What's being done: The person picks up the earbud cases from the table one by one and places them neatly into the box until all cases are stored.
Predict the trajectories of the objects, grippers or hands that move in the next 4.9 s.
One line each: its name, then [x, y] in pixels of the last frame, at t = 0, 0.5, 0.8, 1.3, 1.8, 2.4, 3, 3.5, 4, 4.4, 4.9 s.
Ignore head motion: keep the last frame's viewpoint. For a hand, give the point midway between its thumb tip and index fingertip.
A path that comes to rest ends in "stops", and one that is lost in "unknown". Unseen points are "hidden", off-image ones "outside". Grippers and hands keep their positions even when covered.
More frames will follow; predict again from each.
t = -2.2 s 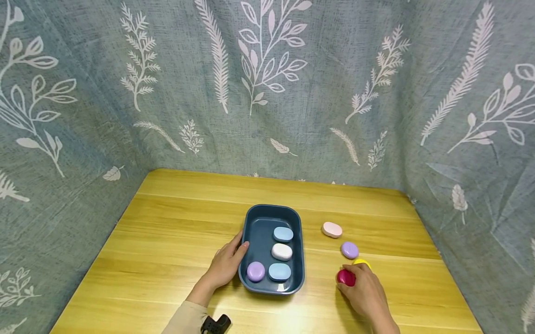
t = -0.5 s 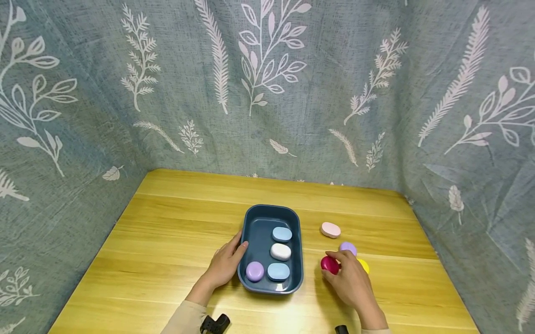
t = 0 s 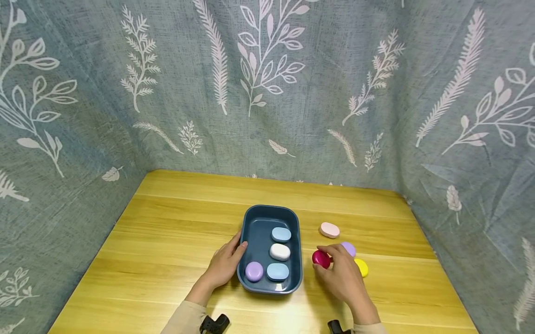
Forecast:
round crimson earbud case: [321, 259] [315, 254] [311, 253] [304, 251] [299, 249] [292, 248] [286, 248] [280, 247] [273, 248] [271, 249] [265, 247]
right hand: [321, 252] [314, 248] [311, 247] [304, 246] [299, 244] [293, 243] [287, 243] [280, 243] [275, 244] [272, 245] [266, 243]

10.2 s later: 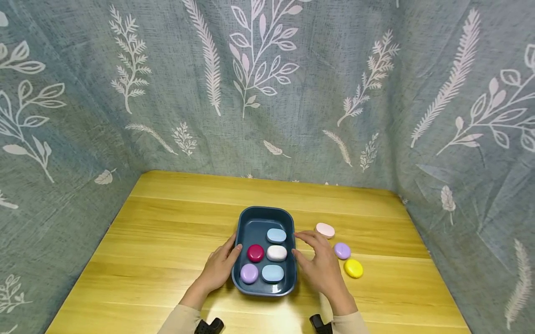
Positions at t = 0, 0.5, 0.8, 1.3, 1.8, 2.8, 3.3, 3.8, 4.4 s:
right hand: [299, 240] [314, 241] [318, 244] [323, 246] [333, 250] [341, 253] [347, 254] [350, 256] [351, 257]

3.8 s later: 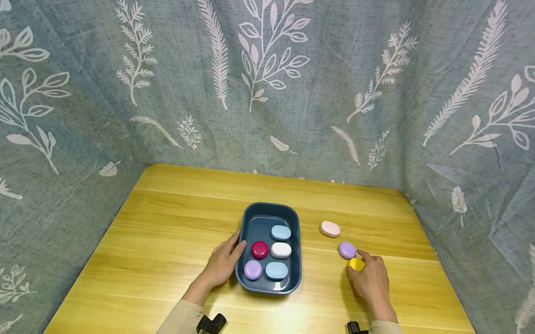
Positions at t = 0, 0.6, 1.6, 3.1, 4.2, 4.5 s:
round yellow earbud case: [356, 264] [356, 264] [357, 262] [337, 251] [320, 242] [315, 241]
right hand: [356, 256] [357, 257] [358, 253] [337, 243] [319, 235] [313, 235]

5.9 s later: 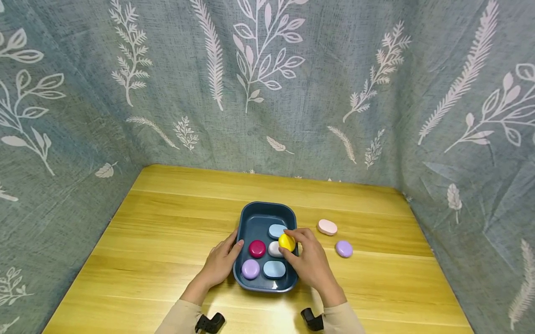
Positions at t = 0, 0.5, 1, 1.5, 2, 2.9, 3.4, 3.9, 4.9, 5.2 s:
round yellow earbud case: [287, 242] [279, 246] [273, 250] [268, 253] [266, 255] stops
right hand: [287, 237] [280, 241] [274, 245] [269, 247] [267, 251] [268, 251] [268, 254] [267, 254] [270, 251] [270, 250]

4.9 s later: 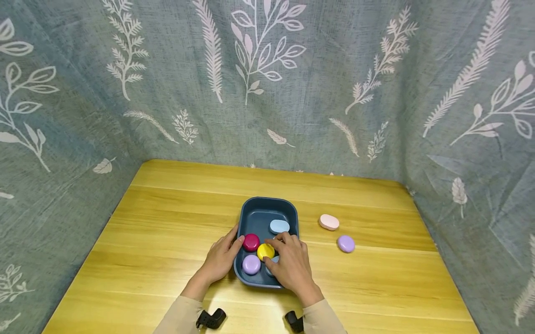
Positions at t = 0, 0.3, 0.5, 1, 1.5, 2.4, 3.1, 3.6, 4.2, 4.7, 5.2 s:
right hand: [271, 247] [271, 246] [271, 245] [273, 245] [283, 238] [301, 229] [316, 227] [324, 228] [332, 230] [338, 232] [343, 234]

